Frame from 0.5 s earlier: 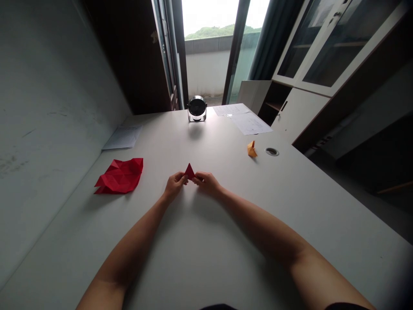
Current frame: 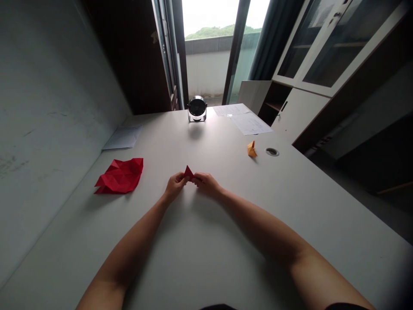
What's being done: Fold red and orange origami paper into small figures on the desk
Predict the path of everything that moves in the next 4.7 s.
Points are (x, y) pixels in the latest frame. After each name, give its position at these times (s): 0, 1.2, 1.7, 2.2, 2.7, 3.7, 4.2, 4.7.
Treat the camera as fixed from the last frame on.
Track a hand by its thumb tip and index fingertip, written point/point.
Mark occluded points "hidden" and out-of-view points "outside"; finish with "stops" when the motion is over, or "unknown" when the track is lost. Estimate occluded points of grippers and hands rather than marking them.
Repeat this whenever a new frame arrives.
left hand: (189, 177)/(190, 178) (189, 177)/(191, 178) (197, 184)/(194, 172) (190, 179)/(191, 174) (191, 179)/(192, 176) (186, 174)/(186, 177) stops
right hand: (193, 180)/(194, 183) (197, 176)/(197, 178) (197, 178)/(196, 177) (198, 176)/(197, 173) (198, 174)/(197, 173) (192, 182)/(193, 186) (192, 182)/(194, 185) (193, 177)/(192, 172)

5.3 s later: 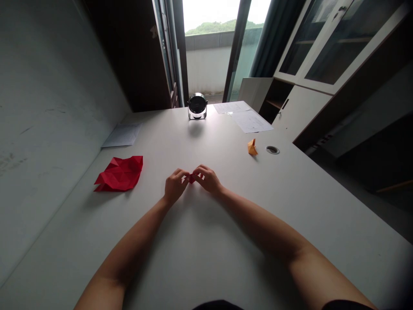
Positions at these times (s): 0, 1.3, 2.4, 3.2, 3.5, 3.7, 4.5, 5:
small red origami boat: (192, 178) (186, 176) (189, 174) (189, 176) (189, 177) (189, 177) (189, 173) (185, 171)
left hand: (190, 177)/(191, 177) (177, 168)/(177, 170) (190, 176)/(190, 174) (187, 174)/(186, 176) (189, 176)/(187, 180) (189, 175)/(187, 179) (188, 174)/(188, 180) (177, 169)/(178, 179)

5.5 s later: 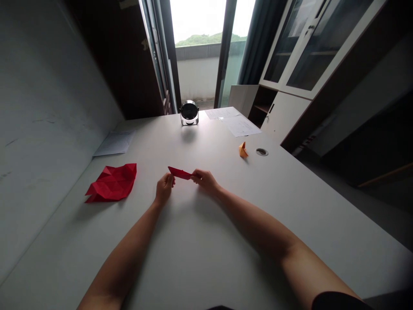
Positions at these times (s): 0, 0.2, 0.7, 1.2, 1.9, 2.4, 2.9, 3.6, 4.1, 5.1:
small red origami boat: (181, 174) (182, 174) (181, 177) (184, 172) (244, 153) stops
creased red origami sheet: (113, 183) (113, 183) (113, 183) (113, 183) (113, 183) (113, 183) (113, 183) (110, 183) (175, 169) (186, 177)
left hand: (173, 174)/(174, 182) (175, 175)/(177, 181) (172, 175)/(173, 173) (171, 175)/(172, 171) (177, 179)/(180, 179) (178, 179)/(181, 179) (170, 177)/(173, 177) (121, 181)/(123, 184) (178, 187)/(183, 184) unknown
right hand: (192, 177)/(193, 180) (192, 177)/(193, 179) (191, 181)/(192, 182) (195, 174)/(195, 176) (247, 156)/(248, 158) (250, 154)/(254, 154) (213, 157)/(213, 159) (194, 175)/(194, 177) (200, 177)/(193, 170) (203, 166)/(201, 167)

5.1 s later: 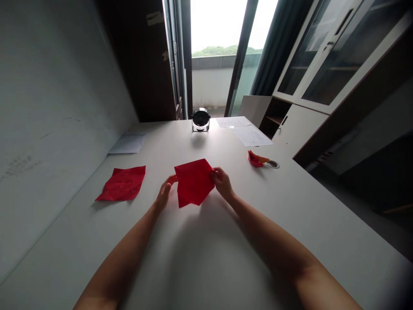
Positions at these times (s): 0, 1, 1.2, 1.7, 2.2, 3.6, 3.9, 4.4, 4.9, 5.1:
creased red origami sheet: (194, 182) (192, 184) (192, 184) (194, 188) (193, 186) (201, 188) (203, 186) (200, 184) (201, 186) (198, 179)
right hand: (212, 173)/(210, 174) (208, 178)/(205, 175) (208, 179)/(205, 177) (213, 175)/(210, 180) (209, 178)/(206, 177) (208, 181)/(206, 179) (209, 180)/(209, 173) (208, 183)/(207, 172) (209, 180)/(209, 170) (208, 179)/(207, 173)

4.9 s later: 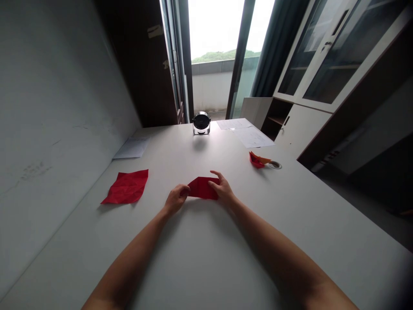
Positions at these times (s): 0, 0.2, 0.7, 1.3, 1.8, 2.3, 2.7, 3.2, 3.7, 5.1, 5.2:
creased red origami sheet: (203, 188) (199, 181) (191, 189) (194, 186) (195, 186) (194, 189) (195, 190) (195, 189) (192, 186) (196, 191) (197, 192)
left hand: (186, 194)/(191, 191) (186, 191)/(187, 181) (180, 187)/(183, 184) (186, 195)/(192, 189) (190, 195)/(190, 196) (189, 196)/(194, 192) (190, 198)/(192, 187) (190, 197)/(191, 186) (187, 194)/(189, 189) (189, 192)/(191, 191) (190, 192)/(191, 191)
right hand: (210, 182)/(210, 172) (209, 181)/(208, 175) (200, 192)/(197, 193) (201, 197)/(196, 196) (206, 188)/(205, 189) (205, 189)/(205, 189) (205, 189)/(205, 189) (204, 190)/(207, 191) (203, 188)/(204, 190) (198, 193)/(198, 189) (198, 193)/(198, 191)

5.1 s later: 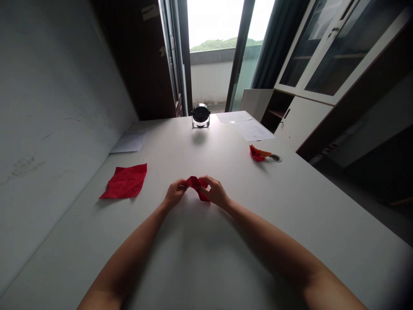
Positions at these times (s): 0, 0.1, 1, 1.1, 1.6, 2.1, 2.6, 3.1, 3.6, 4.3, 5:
left hand: (189, 186)/(191, 185) (189, 186)/(191, 185) (192, 186)/(189, 174) (191, 186)/(190, 176) (186, 187)/(192, 181) (192, 193)/(198, 185) (195, 196)/(195, 182) (191, 192)/(193, 181) (190, 191)/(192, 181) (191, 192)/(197, 185) (189, 189)/(193, 182)
right hand: (198, 186)/(198, 182) (198, 187)/(198, 185) (206, 182)/(204, 181) (206, 182)/(202, 180) (208, 184)/(201, 182) (209, 182)/(204, 182) (204, 184)/(201, 185) (202, 187)/(198, 187) (200, 189)/(194, 186) (199, 189)/(196, 181) (209, 180)/(206, 178)

